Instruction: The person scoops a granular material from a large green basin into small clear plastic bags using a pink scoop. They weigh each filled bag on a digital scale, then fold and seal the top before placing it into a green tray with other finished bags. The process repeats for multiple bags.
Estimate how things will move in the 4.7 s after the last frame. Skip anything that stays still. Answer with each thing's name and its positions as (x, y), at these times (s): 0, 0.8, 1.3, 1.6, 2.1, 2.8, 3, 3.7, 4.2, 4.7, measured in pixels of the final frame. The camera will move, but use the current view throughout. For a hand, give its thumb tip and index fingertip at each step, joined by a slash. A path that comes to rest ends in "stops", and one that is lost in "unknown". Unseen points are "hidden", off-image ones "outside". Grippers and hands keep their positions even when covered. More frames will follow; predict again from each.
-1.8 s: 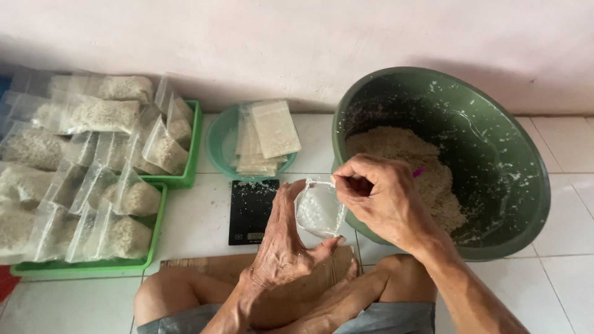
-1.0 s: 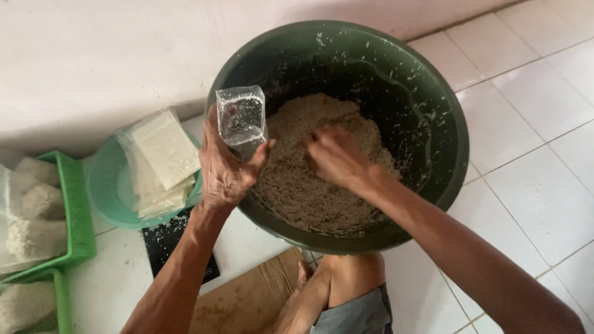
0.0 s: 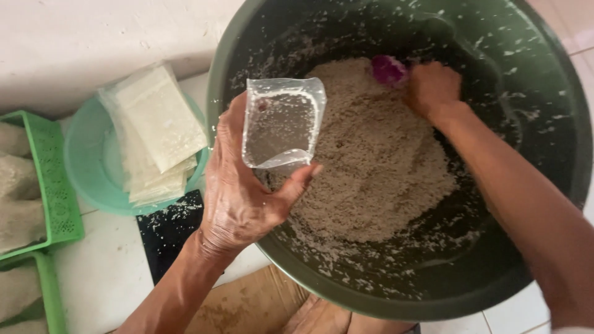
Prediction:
clear plastic bag: (282, 125) (278, 120) (285, 123) (298, 124) (301, 127) (318, 126) (300, 125) (302, 145) (303, 153) (297, 141)
pink plastic scoop: (392, 71) (306, 181) (377, 160) (366, 191) (375, 174) (333, 121) (302, 127) (250, 111) (224, 63) outside
left hand: (318, 166)/(223, 119) (313, 161)/(240, 93) (318, 164)/(242, 90) (324, 165)/(248, 101) (319, 168)/(260, 93) (324, 174)/(280, 96) (321, 168)/(278, 98) (346, 172)/(307, 106) (352, 191)/(289, 116) (344, 178)/(274, 83)
right hand: (412, 90)/(421, 92) (329, 184)/(314, 181) (427, 159)/(416, 151) (404, 194)/(382, 187) (408, 170)/(407, 190) (402, 120)/(389, 117) (360, 142)/(343, 111) (317, 140)/(325, 146) (337, 133)/(344, 144) (335, 109)/(352, 125)

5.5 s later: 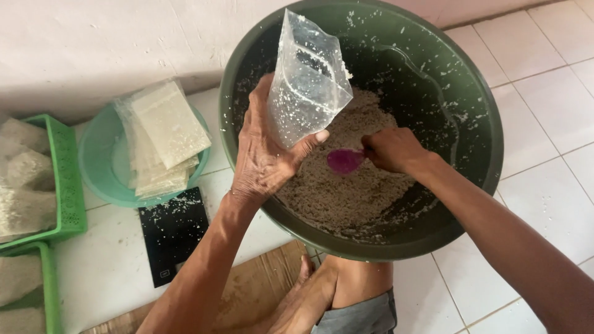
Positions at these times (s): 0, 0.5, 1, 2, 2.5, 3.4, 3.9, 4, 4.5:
clear plastic bag: (306, 83) (319, 87) (322, 96) (316, 100) (322, 95) (327, 93) (324, 95) (324, 98) (324, 110)
pink plastic scoop: (347, 161) (333, 171) (403, 102) (349, 65) (425, 31) (345, 184) (374, 159) (391, 136) (386, 64)
left hand: (325, 137)/(269, 74) (328, 139)/(280, 75) (330, 150)/(291, 87) (320, 141)/(289, 92) (322, 141)/(287, 91) (329, 142)/(294, 86) (324, 144)/(279, 89) (320, 148)/(272, 96) (325, 150)/(294, 100)
right hand: (368, 150)/(372, 155) (338, 170)/(344, 174) (458, 103)/(446, 107) (406, 40)/(429, 55) (475, 26)/(488, 14) (345, 185)/(355, 183) (400, 153)/(404, 158) (425, 135)/(425, 140) (440, 50)/(454, 61)

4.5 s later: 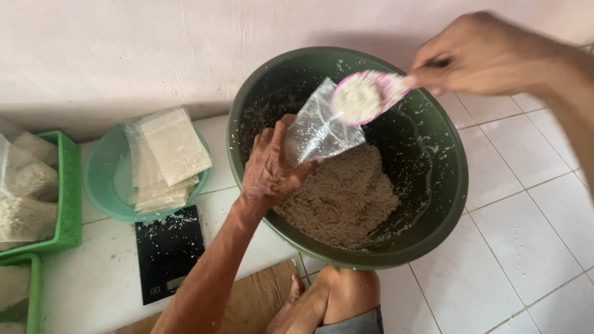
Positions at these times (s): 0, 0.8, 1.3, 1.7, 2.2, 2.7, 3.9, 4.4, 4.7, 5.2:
clear plastic bag: (320, 130) (318, 123) (317, 117) (315, 116) (318, 116) (316, 122) (315, 124) (303, 109) stops
pink plastic scoop: (369, 96) (367, 79) (383, 108) (334, 179) (327, 192) (375, 139) (363, 82) (367, 131) (322, 173) (304, 193)
left hand: (320, 162)/(296, 122) (321, 159)/(295, 122) (314, 159)/(270, 114) (320, 154)/(287, 104) (321, 154)/(291, 109) (320, 158)/(293, 114) (319, 156)/(293, 119) (310, 144)/(280, 110) (316, 149)/(277, 101) (315, 149)/(282, 102)
right hand: (409, 87)/(420, 96) (414, 66)/(411, 60) (415, 113)/(413, 109) (352, 172)/(361, 173) (318, 198)/(330, 199) (408, 139)/(406, 140) (408, 71)/(409, 70) (392, 135)/(390, 131) (342, 166)/(353, 169) (299, 190)/(318, 194)

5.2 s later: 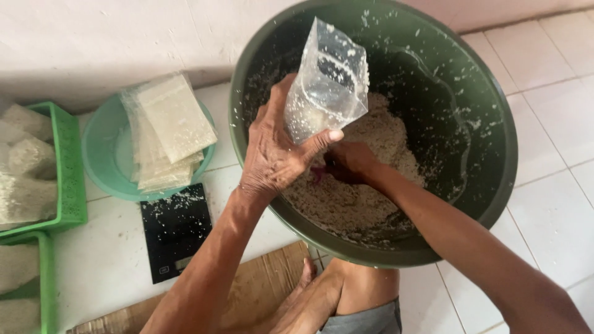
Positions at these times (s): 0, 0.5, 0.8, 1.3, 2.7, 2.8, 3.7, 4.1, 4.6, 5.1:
clear plastic bag: (327, 83) (330, 91) (332, 95) (329, 107) (331, 90) (333, 91) (331, 94) (330, 101) (327, 95) (327, 96)
pink plastic scoop: (320, 173) (365, 139) (436, 66) (375, 68) (338, 147) (335, 152) (391, 114) (409, 50) (374, 43) (414, 91)
left hand: (338, 132)/(297, 70) (348, 132)/(305, 72) (342, 142)/(306, 85) (342, 147)/(308, 91) (345, 133)/(306, 87) (342, 134)/(306, 89) (340, 141)/(305, 85) (339, 143)/(307, 91) (337, 139)/(301, 93) (333, 136)/(300, 120)
right hand: (315, 170)/(335, 174) (389, 141)/(393, 141) (500, 65)/(491, 62) (430, 54)/(432, 52) (361, 142)/(370, 143) (354, 142)/(363, 140) (431, 113)/(427, 114) (483, 36)/(480, 31) (430, 30)/(436, 20) (455, 94)/(458, 92)

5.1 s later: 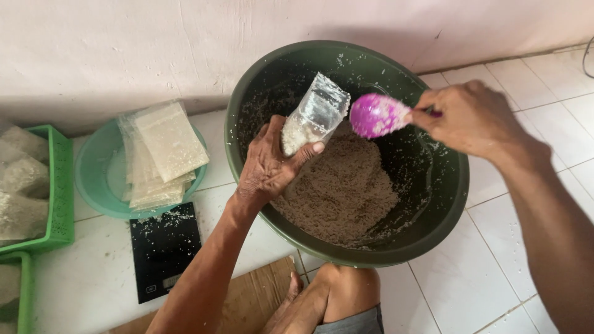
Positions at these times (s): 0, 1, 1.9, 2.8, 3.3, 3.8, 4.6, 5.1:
clear plastic bag: (314, 116) (315, 118) (316, 113) (315, 121) (307, 108) (305, 106) (309, 107) (314, 118)
pink plastic scoop: (382, 115) (354, 55) (343, 14) (323, 27) (402, 40) (333, 173) (333, 165) (388, 78)
left hand: (320, 147)/(292, 136) (324, 148)/(297, 141) (326, 169)/(303, 134) (320, 164)/(313, 124) (320, 147)/(290, 96) (321, 140)/(288, 103) (318, 144)/(288, 110) (318, 152)/(293, 119)
right hand: (414, 117)/(417, 116) (342, 121)/(344, 102) (340, 97)/(344, 94) (331, 116)/(334, 111) (407, 81)/(421, 59) (355, 169)/(354, 169) (360, 166)/(358, 172) (450, 80)/(439, 70)

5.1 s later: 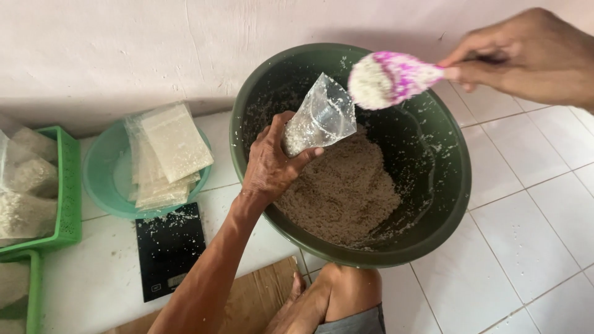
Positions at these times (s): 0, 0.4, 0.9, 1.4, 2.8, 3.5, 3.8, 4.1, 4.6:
clear plastic bag: (318, 118) (315, 116) (306, 104) (312, 105) (335, 165) (340, 182) (335, 189) (336, 187) (343, 183)
pink plastic scoop: (392, 78) (346, 93) (362, 140) hidden (354, 177) hidden hidden hidden hidden
left hand: (322, 151)/(297, 119) (321, 151)/(294, 117) (319, 139)/(289, 109) (322, 142)/(290, 110) (305, 161)/(289, 137) (319, 181)/(309, 149) (336, 189)/(329, 161) (347, 176)/(342, 174) (340, 170)/(337, 176)
right hand: (452, 80)/(442, 71) (393, 87)/(401, 97) (396, 152)/(386, 146) (332, 181)/(338, 188) (346, 152)/(345, 161) (350, 169)/(356, 175) (348, 162)/(355, 173) (347, 157)/(348, 165) (373, 172)/(371, 171)

